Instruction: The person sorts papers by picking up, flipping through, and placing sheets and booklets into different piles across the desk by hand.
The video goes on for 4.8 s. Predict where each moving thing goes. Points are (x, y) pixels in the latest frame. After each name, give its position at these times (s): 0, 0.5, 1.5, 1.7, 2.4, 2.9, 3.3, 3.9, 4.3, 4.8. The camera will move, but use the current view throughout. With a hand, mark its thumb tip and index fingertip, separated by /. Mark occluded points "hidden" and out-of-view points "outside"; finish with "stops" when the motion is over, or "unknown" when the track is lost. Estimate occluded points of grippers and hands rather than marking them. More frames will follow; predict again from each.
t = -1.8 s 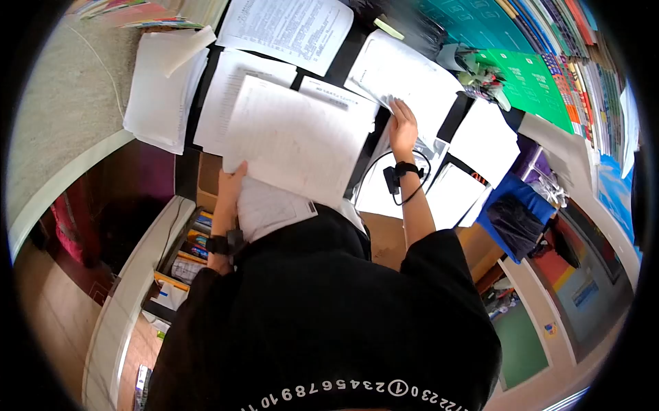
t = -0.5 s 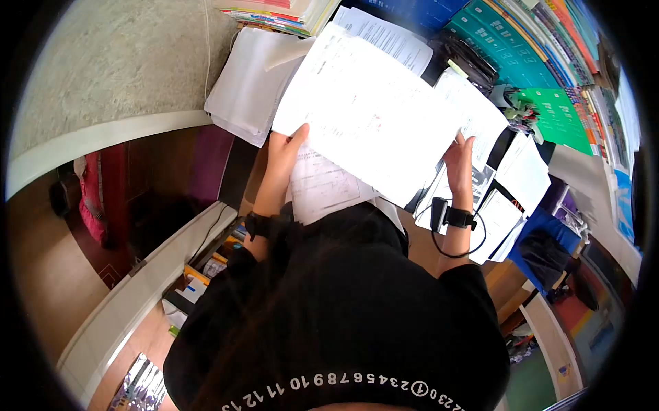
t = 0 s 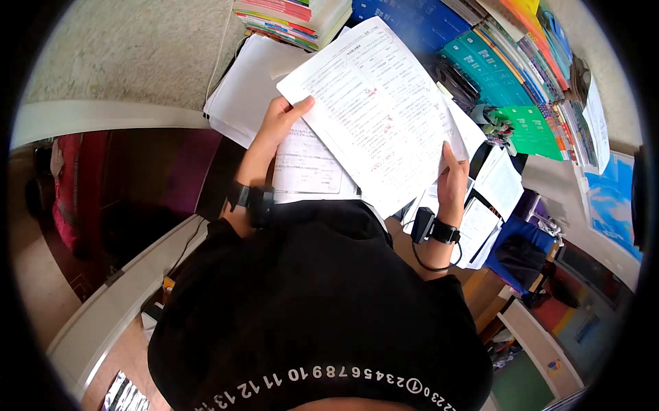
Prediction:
folded exam paper with red marks: (373, 113) (366, 101) (347, 150) (360, 167) (356, 155) (389, 197) (419, 221) (456, 263) (474, 299) (451, 343)
left hand: (313, 100)/(316, 95) (291, 83)/(300, 80) (323, 131)/(325, 105) (344, 141)/(356, 109) (330, 164)/(338, 158) (357, 183)/(371, 157) (390, 191)/(395, 169) (431, 242)/(436, 239) (471, 277)/(468, 274) (455, 328)/(463, 318)
right hand: (448, 143)/(445, 134) (439, 141)/(438, 132) (381, 151)/(376, 132) (375, 174)/(368, 153) (361, 173)/(371, 161) (424, 212)/(447, 184) (449, 235)/(451, 227) (475, 270)/(476, 262) (475, 297)/(474, 290) (438, 351)/(440, 342)

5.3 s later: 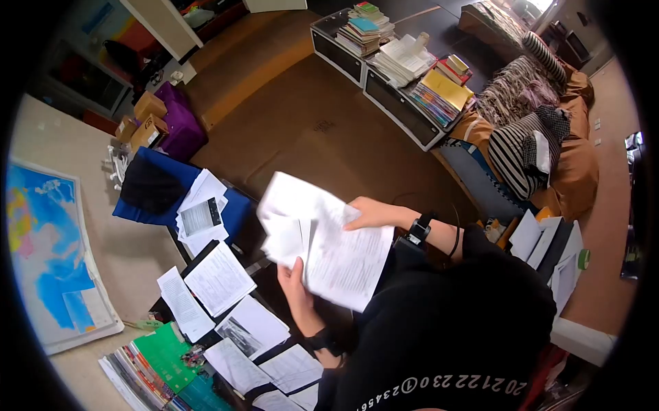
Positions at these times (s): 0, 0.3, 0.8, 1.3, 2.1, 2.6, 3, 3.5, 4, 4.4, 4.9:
folded exam paper with red marks: (327, 241) (455, 123) (462, 79) (449, 87) hidden hidden hidden hidden hidden hidden hidden
left hand: (298, 260)/(288, 248) (292, 251)/(285, 246) (384, 129)/(376, 133) (399, 175)/(390, 174) (388, 376)/(387, 376) outside outside outside outside outside outside
right hand: (347, 230)/(343, 220) (462, 142)/(462, 144) (468, 91)/(467, 93) (433, 127)/(434, 124) (309, 255)/(310, 249) (276, 341)/(276, 336) (269, 351)/(271, 347) (297, 401)/(301, 399) outside outside outside

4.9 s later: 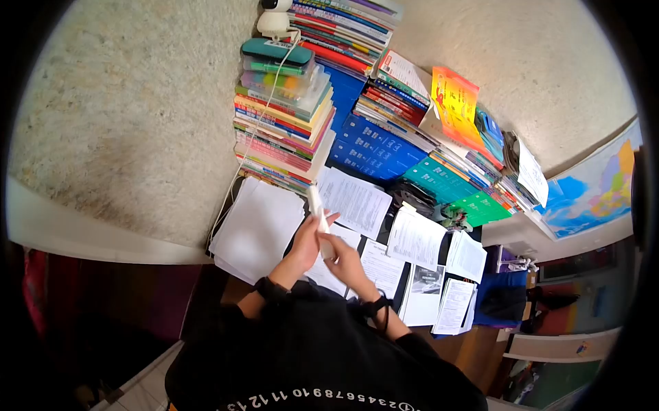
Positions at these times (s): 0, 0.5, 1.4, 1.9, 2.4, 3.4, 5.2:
narrow folded paper strip: (320, 219) (413, 50) hidden hidden hidden hidden hidden
two-column printed test sheet: (257, 228) (257, 228) (323, 235) (341, 215) (395, 270) (387, 239) (573, 217)
left hand: (317, 214)/(329, 209) (283, 248)/(277, 227) (288, 224)/(291, 216) (330, 266)/(340, 255) (375, 258)/(377, 239) (382, 239)/(383, 234) (378, 286)/(376, 279)
right hand: (329, 260)/(323, 235) (410, 67)/(407, 59) (365, 247)/(356, 239) (386, 261)/(383, 256) (453, 264)/(451, 258) (420, 298)/(411, 291) (554, 220)/(554, 216)

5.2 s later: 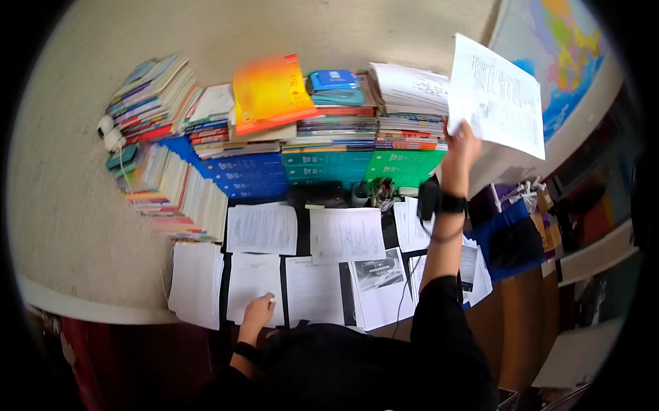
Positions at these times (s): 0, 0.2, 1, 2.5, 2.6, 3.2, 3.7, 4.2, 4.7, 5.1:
two-column printed test sheet: (496, 96) (453, 82) (426, 103) (426, 103) (426, 103) hidden hidden hidden hidden hidden
printed question worksheet: (196, 284) (196, 284) (196, 278) (221, 256) (225, 258) (244, 285) (249, 285) (272, 294) (284, 313) (286, 316)
left hand: (274, 302)/(272, 296) (250, 313)/(248, 312) (206, 301)/(198, 294) (193, 281)/(191, 267) (194, 287)/(194, 271) (223, 317)/(219, 298) (223, 319)/(217, 298) (206, 299)/(206, 285) (246, 289)/(236, 297) (242, 292)/(232, 301)
right hand: (463, 120)/(466, 116) (416, 96)/(418, 93) (342, 153)/(334, 153) (268, 284)/(254, 251) (280, 277)/(258, 252) (286, 254)/(286, 255) (304, 265)/(313, 259) (291, 268)/(299, 265) (291, 269)/(294, 270) (286, 277)/(294, 277)

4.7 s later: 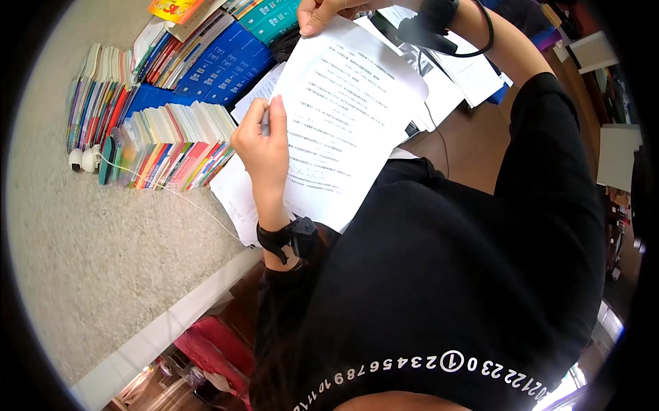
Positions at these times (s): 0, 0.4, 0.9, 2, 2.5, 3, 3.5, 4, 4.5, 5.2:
printed question worksheet: (340, 123) (349, 128) (358, 119) (409, 82) (491, 87) (451, 76) (420, 83) (415, 77) (408, 77) (403, 83)
left hand: (275, 99)/(272, 121) (273, 103)/(271, 130) (280, 99)/(274, 132) (379, 118)/(387, 124) (350, 157)/(356, 160) (350, 196)/(352, 201) (343, 221)/(346, 225) (331, 209)/(332, 213) (323, 214)/(324, 219) (272, 201)/(252, 205)
right hand: (307, 34)/(312, 38) (306, 36)/(316, 38) (309, 28)/(325, 31) (444, 86)/(449, 86) (518, 86)/(514, 87) (477, 80)/(479, 83) (452, 82)/(453, 84) (416, 84)/(414, 69) (395, 87)/(382, 76) (397, 104)/(391, 85)

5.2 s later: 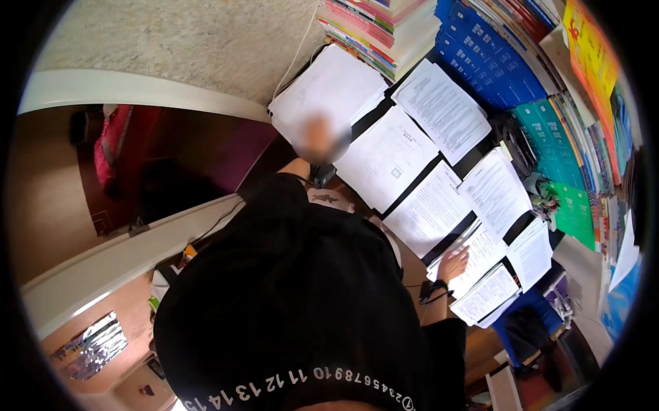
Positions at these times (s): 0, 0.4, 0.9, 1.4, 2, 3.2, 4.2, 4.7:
white sheets with handwritten notes: (324, 98) (325, 92) (333, 96) (392, 174) (464, 204) (427, 175) (417, 163) (384, 197)
left hand: (335, 138)/(324, 114) (323, 126)/(320, 116) (319, 112)/(322, 102) (369, 141)/(377, 127) (413, 173)/(434, 175) (379, 159)/(385, 141) (371, 168)/(382, 156) (374, 168)/(398, 187)
right hand: (452, 252)/(470, 246) (425, 227)/(435, 221) (436, 201)/(447, 191) (435, 206)/(435, 206) (488, 250)/(485, 242) (480, 267)/(487, 251) (454, 251)/(465, 242) (416, 295)/(423, 293)

